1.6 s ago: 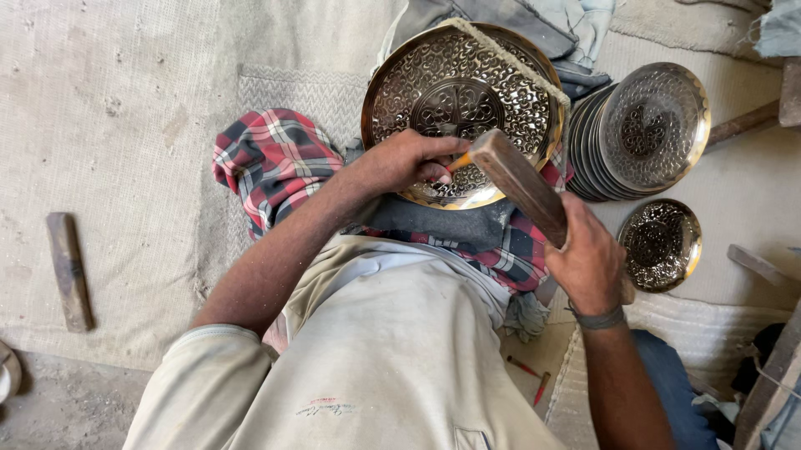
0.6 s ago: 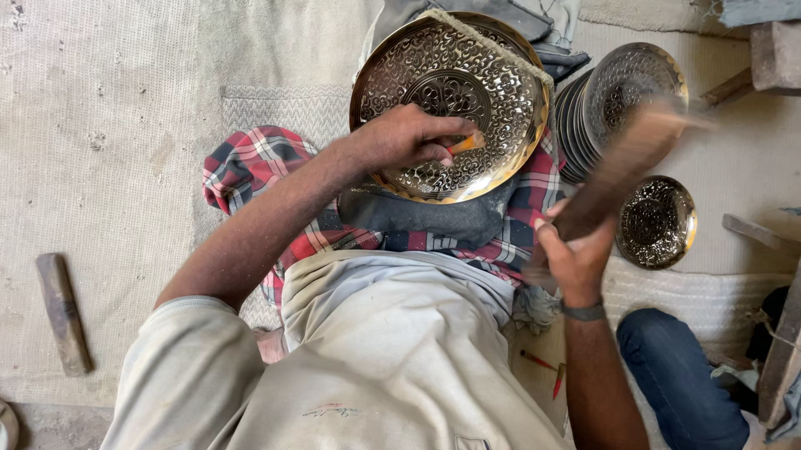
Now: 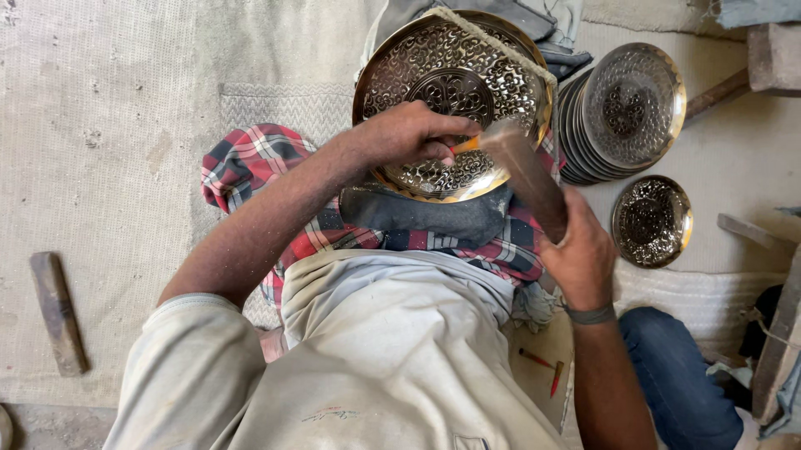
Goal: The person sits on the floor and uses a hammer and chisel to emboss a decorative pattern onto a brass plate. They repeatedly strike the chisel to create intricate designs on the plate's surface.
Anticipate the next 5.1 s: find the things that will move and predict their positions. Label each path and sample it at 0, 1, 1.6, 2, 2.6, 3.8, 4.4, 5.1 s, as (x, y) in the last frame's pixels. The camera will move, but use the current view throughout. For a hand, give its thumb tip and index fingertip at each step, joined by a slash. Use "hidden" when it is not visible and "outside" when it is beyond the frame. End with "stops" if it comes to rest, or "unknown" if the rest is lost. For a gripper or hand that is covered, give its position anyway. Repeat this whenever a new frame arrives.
dark wooden mallet stick: (546, 207) (572, 186) (556, 178) (557, 184) (559, 183) (531, 131) (520, 186) (535, 155)
small orange-handled chisel: (458, 148) (449, 138) (446, 140) (447, 141) (444, 133) (412, 142) (400, 196) (367, 185)
left hand: (458, 161)/(485, 131) (449, 153)/(465, 117) (445, 154)/(465, 122) (447, 157)/(466, 120) (445, 151)/(464, 114) (415, 150)/(411, 114) (398, 204)/(394, 173) (371, 196)/(361, 166)
right hand: (543, 231)/(565, 183) (550, 212)/(580, 167) (556, 201)/(569, 155) (555, 209)/(573, 165) (550, 209)/(575, 159) (551, 162)/(535, 106) (531, 213)/(515, 147) (501, 191)/(504, 130)

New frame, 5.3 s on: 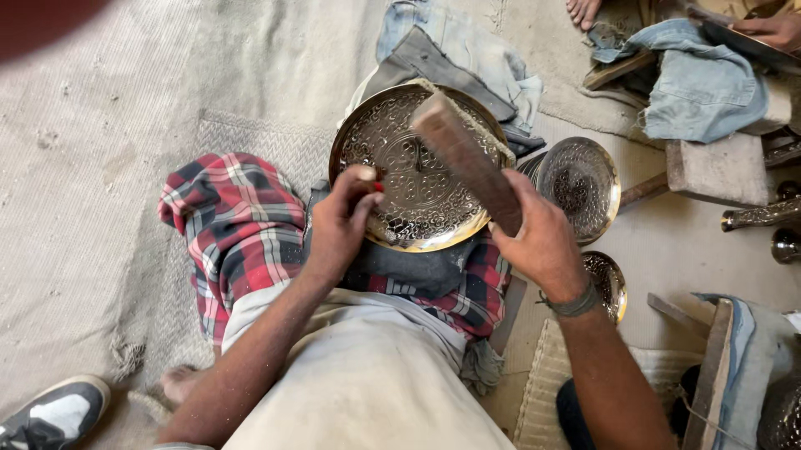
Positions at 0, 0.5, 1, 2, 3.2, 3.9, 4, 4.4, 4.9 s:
dark wooden mallet stick: (501, 202) (506, 147) (503, 173) (495, 169) (507, 184) (507, 184) (510, 175) (510, 161) (523, 218)
small orange-handled chisel: (372, 186) (384, 179) (385, 179) (390, 173) (400, 181) (402, 179) (399, 174) (398, 173) (431, 181)
left hand: (378, 194)/(369, 167) (395, 191)/(379, 162) (395, 191)/(378, 166) (396, 190)/(383, 163) (403, 187)/(390, 156) (405, 188)/(393, 160) (406, 187)/(394, 160) (408, 188)/(392, 160) (429, 196)/(438, 162)
right hand: (491, 225)/(504, 165) (486, 175)/(489, 118) (513, 182)/(492, 136) (517, 186)/(491, 131) (519, 201)/(495, 144) (517, 205)/(502, 138) (528, 206)/(504, 145) (502, 189)/(499, 128) (518, 247)/(536, 204)

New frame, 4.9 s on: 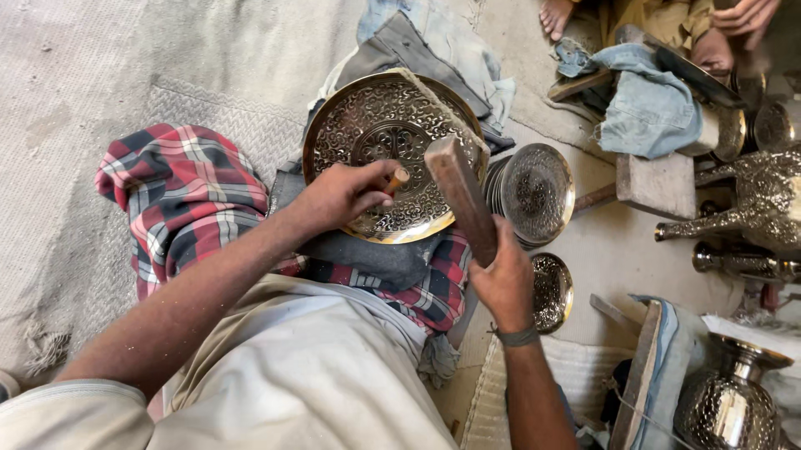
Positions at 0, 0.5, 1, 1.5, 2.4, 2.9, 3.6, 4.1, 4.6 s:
dark wooden mallet stick: (478, 228) (518, 226) (501, 224) (487, 232) (482, 226) (487, 230) (517, 243) (469, 262) (481, 246)
small orange-handled chisel: (392, 188) (393, 186) (393, 186) (391, 189) (391, 191) (389, 192) (390, 198) (400, 205) (401, 206)
left hand: (390, 203)/(399, 170) (393, 202)/(403, 169) (391, 203)/(403, 169) (391, 205)/(406, 172) (390, 209)/(399, 177) (388, 211)/(403, 179) (387, 212)/(401, 182) (394, 220)/(414, 186) (396, 220)/(413, 186)
right hand: (473, 255)/(491, 215) (488, 248)/(520, 201) (483, 254)/(505, 207) (486, 260)/(502, 216) (480, 248)/(500, 202) (478, 260)/(496, 212) (484, 263)/(515, 223) (464, 290)/(484, 248) (481, 269)/(507, 224)

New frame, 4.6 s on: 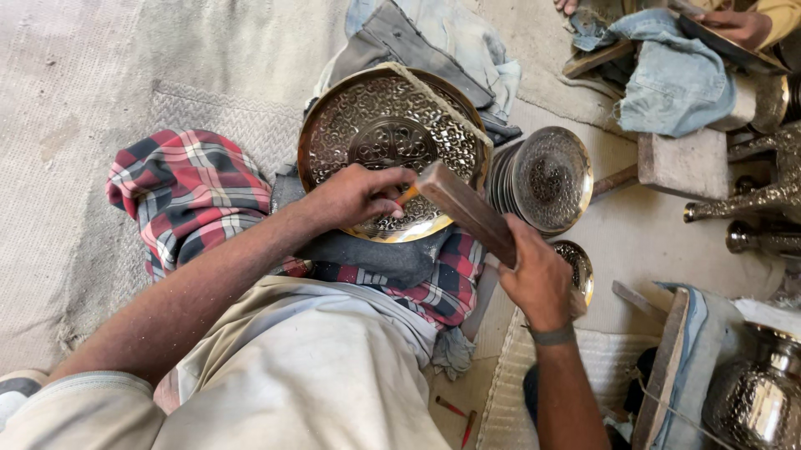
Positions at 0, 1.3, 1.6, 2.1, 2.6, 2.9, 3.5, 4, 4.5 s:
dark wooden mallet stick: (492, 233) (491, 243) (500, 248) (498, 263) (477, 261) (506, 262) (474, 269) (510, 275) (475, 262)
small orange-handled chisel: (404, 198) (406, 199) (407, 207) (407, 212) (406, 213) (405, 211) (404, 214) (401, 215) (403, 197)
left hand: (400, 212)/(416, 175) (398, 217)/(420, 183) (402, 221)/(427, 194) (396, 223)/(423, 198) (399, 226)/(426, 200) (398, 221)/(425, 198) (397, 221)/(425, 201) (394, 223)/(425, 207) (399, 213)/(424, 185)
right hand: (493, 256)/(519, 209) (497, 275)/(513, 228) (488, 278)/(512, 241) (478, 287)/(504, 254) (476, 288)/(496, 250) (476, 290)/(496, 257) (473, 293)/(496, 255) (472, 295)/(500, 264) (465, 282)/(491, 247)

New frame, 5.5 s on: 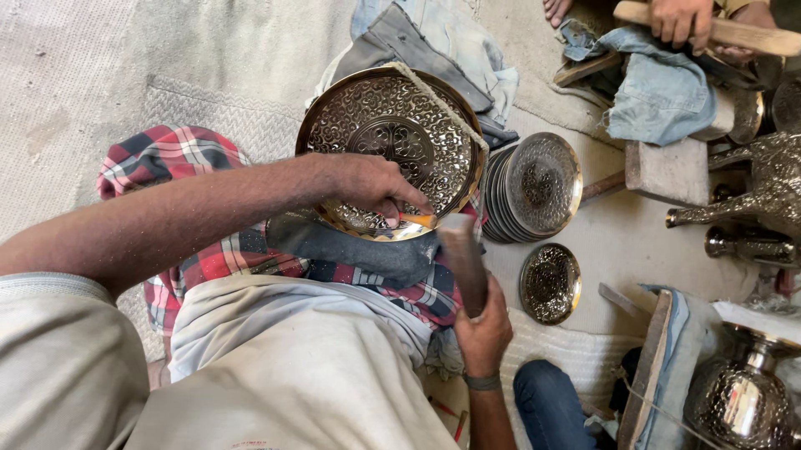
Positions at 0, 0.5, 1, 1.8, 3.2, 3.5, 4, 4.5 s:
dark wooden mallet stick: (469, 283) (475, 285) (485, 282) (465, 229) (492, 248) (481, 242) (483, 183) (468, 176)
small orange-handled chisel: (411, 219) (408, 219) (406, 219) (381, 182) (402, 198) (359, 170) (362, 176) (362, 168)
left hand: (397, 224)/(432, 216) (395, 225)/(431, 218) (392, 224)/(427, 219) (379, 196)/(390, 168) (395, 205)/(424, 191) (372, 185)/(357, 153) stops
right hand: (456, 299)/(484, 272) (459, 299)/(489, 274) (453, 296)/(481, 270) (455, 250)/(481, 207) (474, 271)/(507, 246) (447, 273)/(484, 224) (485, 199)/(477, 139) (487, 207)/(478, 150)

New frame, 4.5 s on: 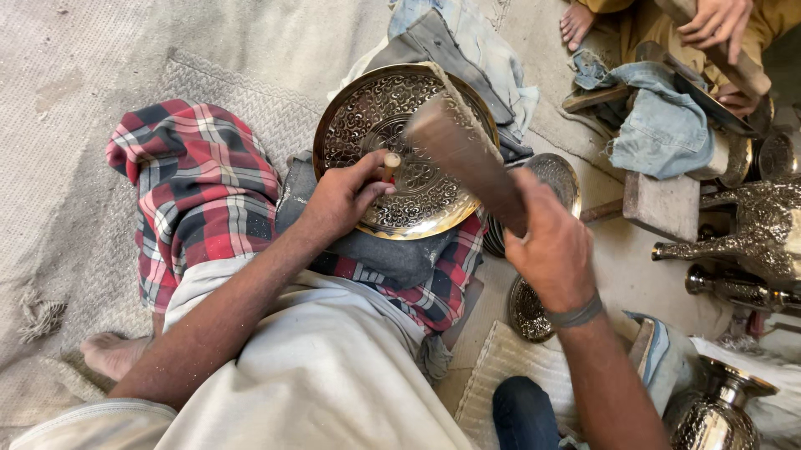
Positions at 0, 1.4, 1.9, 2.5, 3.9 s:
dark wooden mallet stick: (496, 194) (502, 218) (503, 226) (497, 229) (489, 230)
small orange-handled chisel: (388, 172) (396, 187) (397, 188) (395, 189) (390, 187)
left hand: (390, 189)/(391, 154) (395, 203)/(403, 168) (397, 203)/(407, 170) (395, 203)/(404, 172) (382, 204)/(395, 165)
right hand: (508, 226)/(511, 171) (506, 238)/(519, 186) (505, 242)/(517, 190) (501, 252)/(513, 200) (470, 250)/(499, 216)

